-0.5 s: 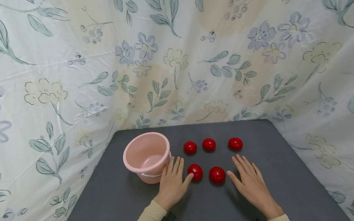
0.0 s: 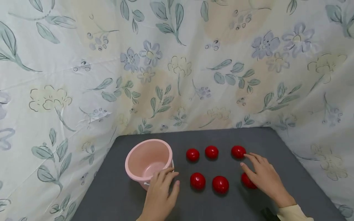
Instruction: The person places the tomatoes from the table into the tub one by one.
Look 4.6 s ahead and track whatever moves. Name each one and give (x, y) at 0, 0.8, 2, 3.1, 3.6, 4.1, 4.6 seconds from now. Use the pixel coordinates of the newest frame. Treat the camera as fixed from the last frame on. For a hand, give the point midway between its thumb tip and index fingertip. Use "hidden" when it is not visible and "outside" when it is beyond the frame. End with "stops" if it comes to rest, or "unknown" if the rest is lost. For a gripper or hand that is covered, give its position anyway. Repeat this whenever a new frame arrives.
red tomato: (238, 152) (234, 150) (233, 131) (187, 105) (162, 118) (143, 140) (146, 163)
left hand: (178, 177) (125, 162) stops
right hand: (243, 160) (232, 149) (231, 130) (185, 106) (159, 119) (142, 143) (144, 168)

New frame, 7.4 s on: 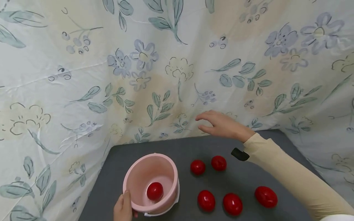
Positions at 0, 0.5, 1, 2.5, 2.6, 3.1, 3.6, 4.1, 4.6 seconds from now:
red tomato: (218, 163) (218, 163) (218, 163) (215, 163) (215, 163) (213, 157) (208, 147) (194, 145) (170, 148)
right hand: (198, 125) (213, 127) (215, 142) (213, 166) (213, 166) (210, 159) (205, 150) (192, 150) (168, 153)

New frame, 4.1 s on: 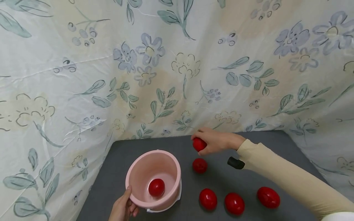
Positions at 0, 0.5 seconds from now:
red tomato: (200, 144) (175, 146)
right hand: (196, 148) (173, 150)

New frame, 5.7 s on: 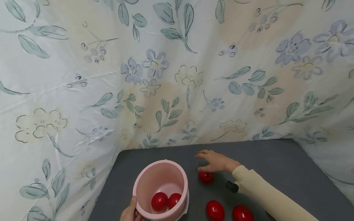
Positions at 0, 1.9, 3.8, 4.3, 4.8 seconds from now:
red tomato: (206, 176) (203, 175) (207, 163) (205, 147) (201, 138)
right hand: (199, 164) (202, 179) (205, 165) (203, 150) (197, 140)

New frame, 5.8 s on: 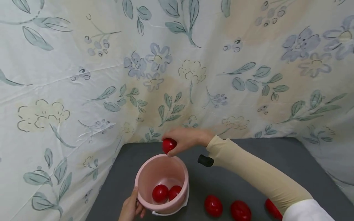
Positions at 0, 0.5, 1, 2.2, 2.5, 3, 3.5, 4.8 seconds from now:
red tomato: (169, 146) (163, 160) (164, 177) (164, 184) (164, 184) (165, 182) hidden (170, 180)
right hand: (167, 150) (162, 165) (163, 181) (163, 191) (164, 190) (166, 186) (157, 182) (264, 181)

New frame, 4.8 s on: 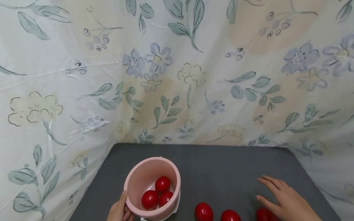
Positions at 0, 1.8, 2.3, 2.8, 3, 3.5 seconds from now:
red tomato: (266, 215) (259, 194) (258, 165) (223, 155) (209, 152) (174, 150)
right hand: (258, 190) (253, 194) (249, 165) (216, 157) (202, 154) (168, 153)

